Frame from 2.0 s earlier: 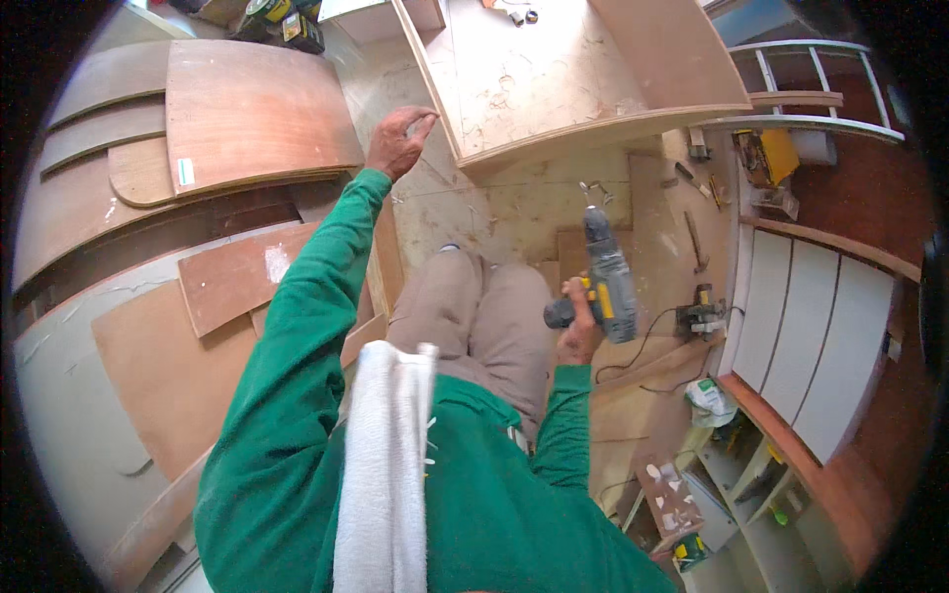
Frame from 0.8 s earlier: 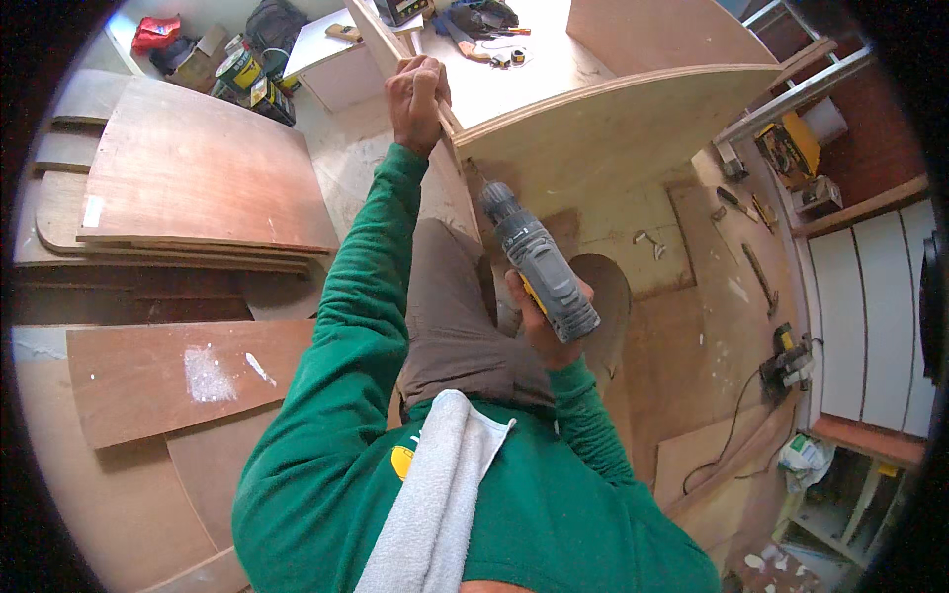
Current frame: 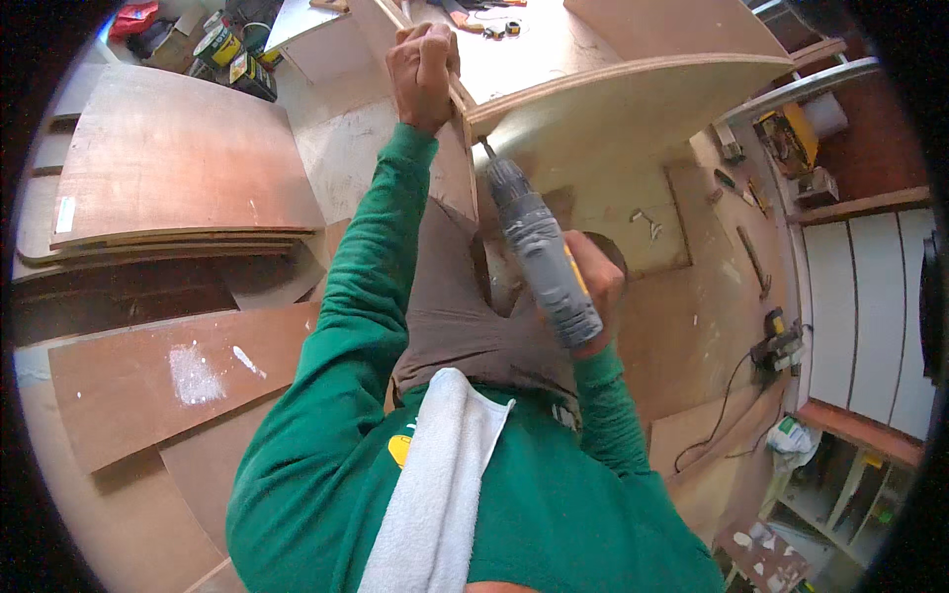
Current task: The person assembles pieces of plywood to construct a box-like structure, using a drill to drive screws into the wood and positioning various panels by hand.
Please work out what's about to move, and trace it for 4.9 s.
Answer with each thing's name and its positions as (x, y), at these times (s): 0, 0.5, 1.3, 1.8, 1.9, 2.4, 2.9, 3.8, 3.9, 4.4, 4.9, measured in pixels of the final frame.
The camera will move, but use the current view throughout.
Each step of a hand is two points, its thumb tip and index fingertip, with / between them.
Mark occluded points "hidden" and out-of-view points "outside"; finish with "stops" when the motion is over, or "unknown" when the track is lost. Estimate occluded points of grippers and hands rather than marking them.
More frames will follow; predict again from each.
grey and yellow cordless drill: (546, 259) (547, 276) (524, 274) (516, 275) (513, 276) (518, 272) (554, 276) (520, 271) stops
left hand: (438, 34)/(446, 66) (422, 29)/(429, 65) (397, 30)/(423, 52) (417, 36)/(433, 66) (401, 33)/(426, 61) (396, 30)/(422, 63) (420, 26)/(432, 56) (408, 21)/(422, 57) (405, 18)/(421, 54) (414, 28)/(432, 63) (409, 32)/(432, 67)
right hand: (537, 264)/(552, 244) (517, 294)/(523, 284) (499, 285)/(508, 280) (496, 286)/(508, 275) (495, 285)/(506, 273) (504, 283)/(516, 264) (562, 273)/(547, 260) (529, 269)/(520, 261) stops

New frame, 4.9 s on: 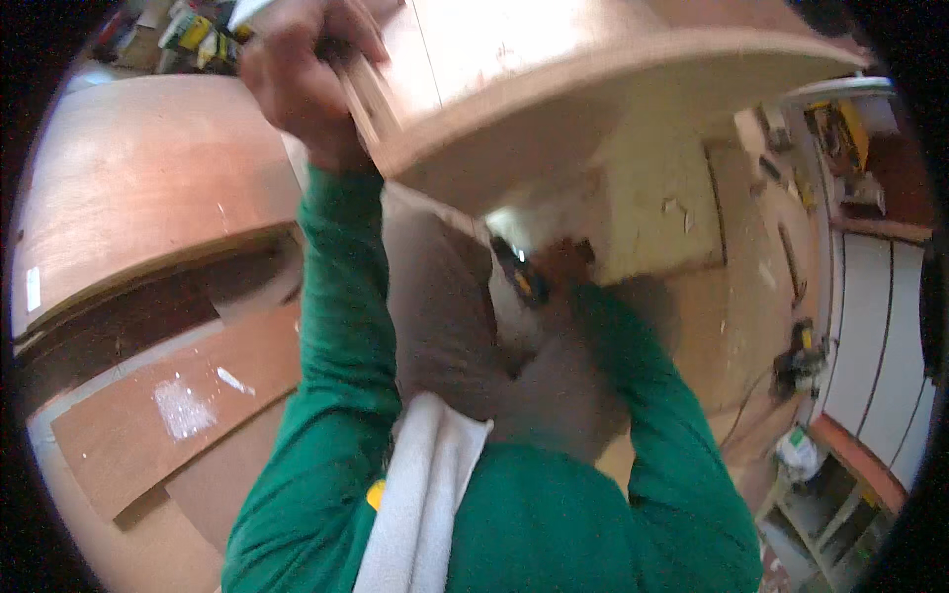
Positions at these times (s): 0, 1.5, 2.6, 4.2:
grey and yellow cordless drill: (522, 271) (730, 303) (686, 358) (686, 358)
left hand: (279, 6)/(345, 46) (400, 164)/(345, 109) (196, 103)/(194, 74) (321, 531)/(327, 528)
right hand: (540, 266)/(533, 256) (708, 315)/(734, 304) (816, 180)/(834, 163) (672, 537)/(676, 532)

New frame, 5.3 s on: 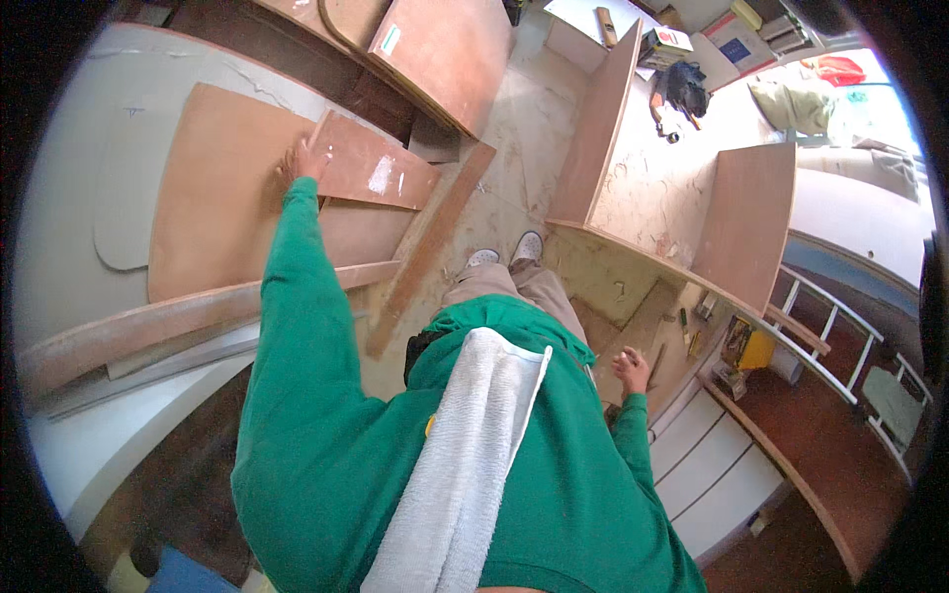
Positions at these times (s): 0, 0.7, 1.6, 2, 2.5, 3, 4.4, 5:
narrow plywood panel with white paint patch: (374, 168) (412, 178) (569, 262) (583, 283) (577, 279) (593, 285) (591, 210) (600, 217)
left hand: (342, 158)/(320, 143) (333, 182)/(314, 164) (338, 243)/(346, 225) (372, 211)/(378, 185) (397, 193)/(396, 166) (419, 189)/(428, 184) (410, 284)/(408, 272) (420, 301)/(413, 287)
right hand: (626, 358)/(629, 352) (564, 278)/(557, 278) (634, 212)/(620, 206) unknown

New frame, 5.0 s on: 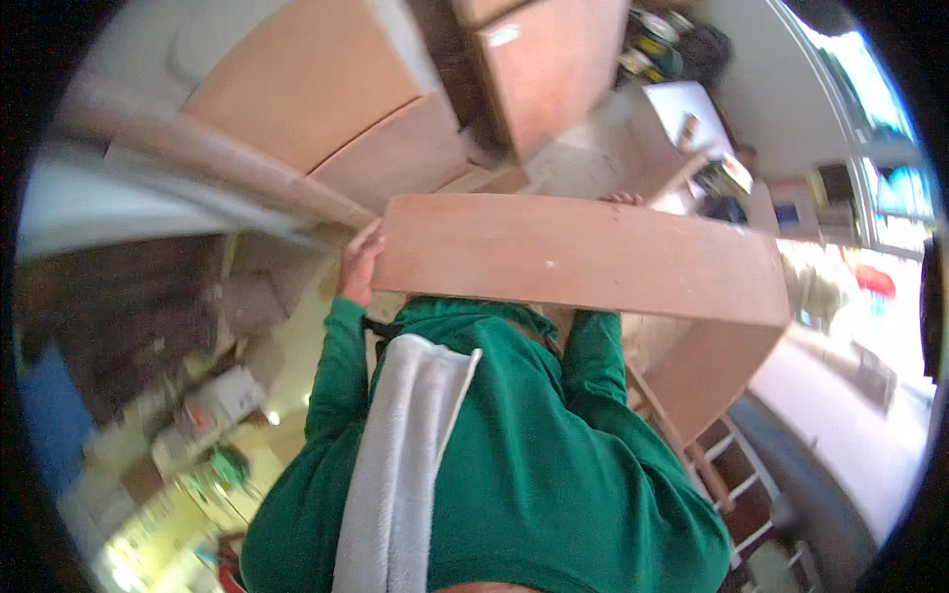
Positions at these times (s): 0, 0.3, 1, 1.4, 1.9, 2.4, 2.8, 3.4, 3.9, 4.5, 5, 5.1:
narrow plywood panel with white paint patch: (586, 256) (610, 248) (649, 315) (660, 342) (658, 340) (653, 340) (655, 337) (650, 343) stops
left hand: (384, 238)/(385, 223) (426, 209)/(426, 219) (609, 170)/(599, 188) (637, 208)/(623, 225) (608, 222)/(600, 235) (594, 235)/(589, 223) (591, 258)/(586, 239) (579, 252)/(572, 232) (570, 242)/(568, 225) (573, 245)/(572, 225) (568, 240)/(568, 222) (567, 240)/(567, 221)

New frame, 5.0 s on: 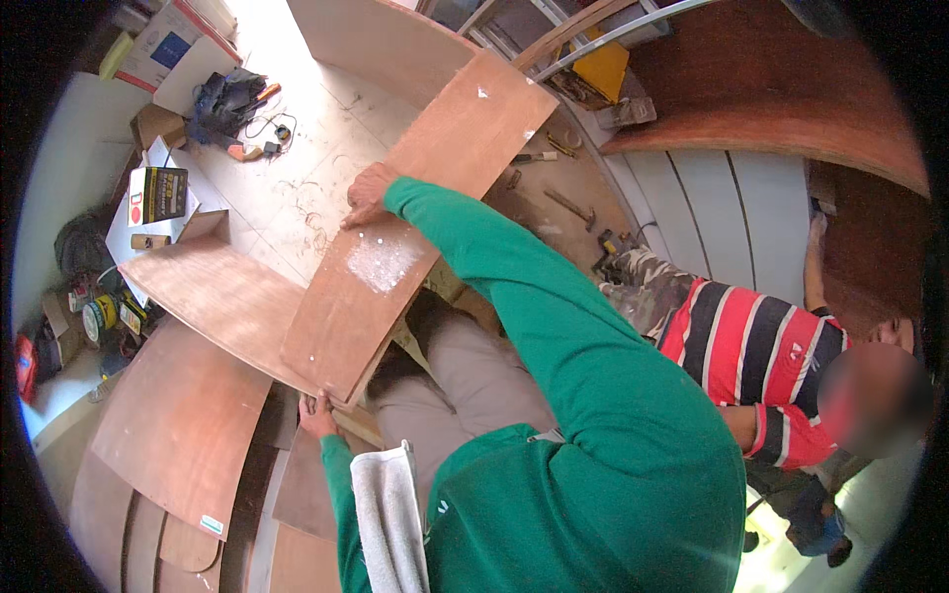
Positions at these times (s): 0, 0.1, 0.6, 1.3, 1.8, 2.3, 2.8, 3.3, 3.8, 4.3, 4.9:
narrow plywood panel with white paint patch: (403, 234) (399, 237) (398, 234) (401, 230) (388, 249) (387, 246) (383, 259) (336, 334) (323, 538) outside outside
left hand: (323, 392)/(306, 389) (323, 392)/(306, 389) (323, 394)/(306, 391) (325, 394)/(310, 391) (331, 392)/(317, 390) (351, 392)/(325, 394) (362, 387)/(344, 388) (325, 444)/(315, 444) outside outside outside
right hand: (346, 232)/(368, 210) (346, 233)/(368, 210) (340, 233)/(361, 211) (347, 228)/(369, 206) (345, 224)/(369, 203) (351, 217)/(376, 198) (355, 206)/(374, 192) (319, 220)/(340, 208) (251, 440)/(249, 391) outside/(299, 582) (369, 574)/(354, 566)

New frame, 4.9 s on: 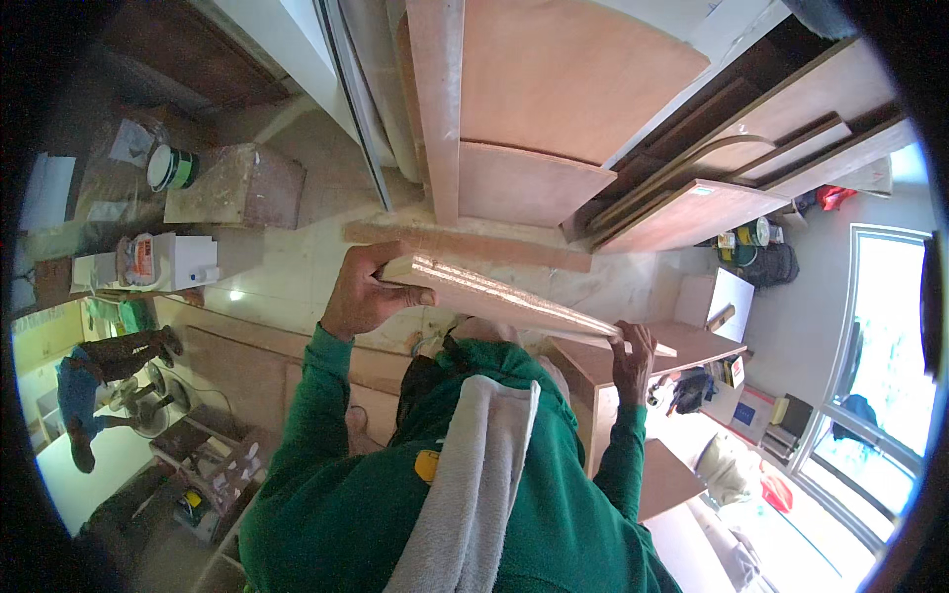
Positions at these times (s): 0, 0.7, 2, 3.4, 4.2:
narrow plywood panel with white paint patch: (519, 307) (528, 294) (530, 275) (338, 319) (365, 329)
left hand: (436, 301)/(423, 267) (436, 254)/(426, 228) (434, 188)/(425, 191) (351, 343)/(349, 335) (410, 366)/(408, 360)
right hand: (610, 335)/(620, 327) (608, 333)/(619, 327) (612, 315)/(621, 310) (602, 352)/(602, 348) (598, 318)/(597, 314)

